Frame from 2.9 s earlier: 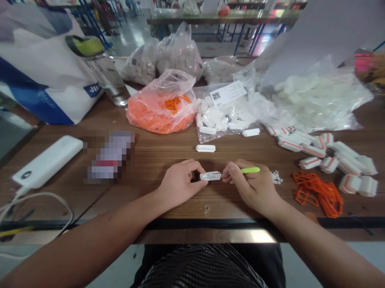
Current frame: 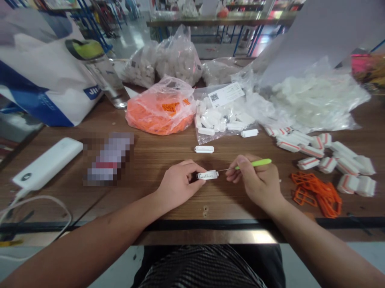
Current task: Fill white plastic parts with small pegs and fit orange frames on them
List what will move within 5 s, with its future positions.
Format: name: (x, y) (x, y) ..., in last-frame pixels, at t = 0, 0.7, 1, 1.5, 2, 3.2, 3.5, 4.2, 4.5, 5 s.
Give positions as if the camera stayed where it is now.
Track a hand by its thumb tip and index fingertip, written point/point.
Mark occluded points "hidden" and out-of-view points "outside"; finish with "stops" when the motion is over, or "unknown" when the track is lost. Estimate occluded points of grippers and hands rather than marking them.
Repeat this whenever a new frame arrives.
green-handled needle tool: (250, 164) (244, 165) (242, 166) (242, 165) (237, 171) (237, 168) (234, 173) (244, 166) (241, 167) (244, 167)
right hand: (238, 157)/(230, 171) (231, 157)/(226, 172) (229, 158)/(224, 173) (230, 158)/(225, 172) (224, 166)/(222, 181) (225, 163)/(219, 175) (222, 168)/(217, 179) (232, 158)/(225, 172) (228, 161)/(223, 174) (231, 160)/(225, 173)

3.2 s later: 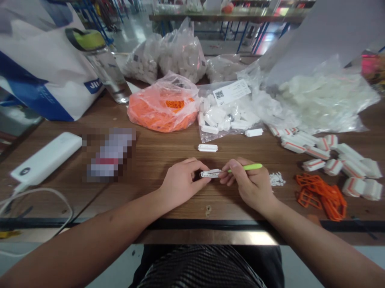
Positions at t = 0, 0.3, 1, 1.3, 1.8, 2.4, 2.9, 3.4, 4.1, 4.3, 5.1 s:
green-handled needle tool: (242, 168) (239, 172) (250, 166) (247, 167) (250, 167) (245, 172) (255, 165) (252, 165) (252, 166) (251, 166) (248, 170)
right hand: (230, 162)/(223, 174) (227, 167)/(221, 178) (237, 157)/(230, 171) (234, 161)/(228, 173) (237, 159)/(230, 173) (234, 166)/(228, 179) (240, 157)/(232, 171) (239, 158)/(232, 172) (240, 158)/(232, 173) (238, 158)/(231, 174) (236, 160)/(229, 175)

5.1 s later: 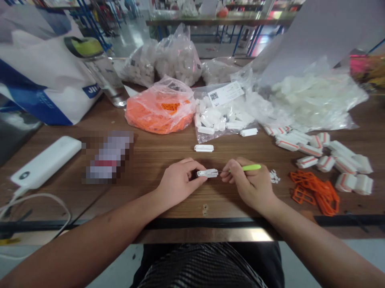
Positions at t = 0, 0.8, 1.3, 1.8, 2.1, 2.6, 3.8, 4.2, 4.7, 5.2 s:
green-handled needle tool: (242, 168) (243, 161) (247, 163) (240, 162) (249, 161) (244, 163) (250, 160) (247, 161) (244, 160) (244, 164)
right hand: (230, 160)/(224, 174) (231, 154)/(227, 169) (234, 155)/(228, 170) (229, 158)/(226, 173) (236, 154)/(230, 170) (232, 156)/(228, 172) (238, 152)/(231, 167) (235, 153)/(229, 169) (233, 153)/(229, 169) (232, 157)/(227, 171)

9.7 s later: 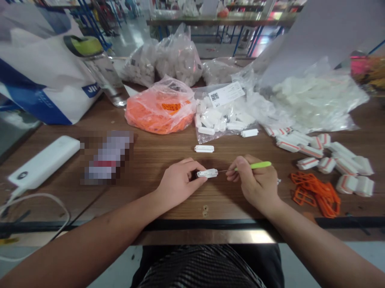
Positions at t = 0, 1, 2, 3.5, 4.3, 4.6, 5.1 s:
white plastic part: (208, 173) (208, 173) (208, 173) (208, 174) (207, 174) (208, 174) (204, 164)
green-handled needle tool: (250, 166) (239, 172) (243, 166) (258, 160) (257, 155) (245, 165) (239, 158)
left hand: (205, 178)/(207, 175) (205, 177)/(206, 175) (205, 179)/(205, 176) (205, 178)/(206, 176) (204, 178)/(205, 174) (209, 179)/(211, 169) (206, 170)/(206, 165)
right hand: (237, 159)/(229, 173) (227, 166)/(227, 181) (230, 159)/(227, 173) (242, 153)/(233, 168) (240, 150)/(234, 159) (245, 162)/(232, 159) (319, 173)/(321, 177)

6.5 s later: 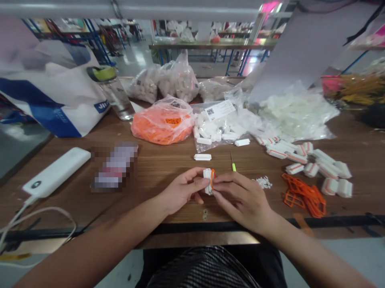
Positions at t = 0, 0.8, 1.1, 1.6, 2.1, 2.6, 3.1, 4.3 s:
left hand: (210, 181)/(213, 176) (215, 185)/(215, 176) (214, 183)/(212, 175) (213, 182)/(211, 174) (214, 184)/(213, 175) (213, 182)/(212, 173) (213, 182)/(212, 173) (206, 172)/(207, 173)
right hand: (218, 191)/(212, 190) (217, 185)/(218, 188) (217, 182)/(217, 178) (217, 179)/(215, 175) (216, 180)/(213, 177) (216, 179)/(212, 179) (216, 179)/(213, 179) (214, 188)/(209, 186)

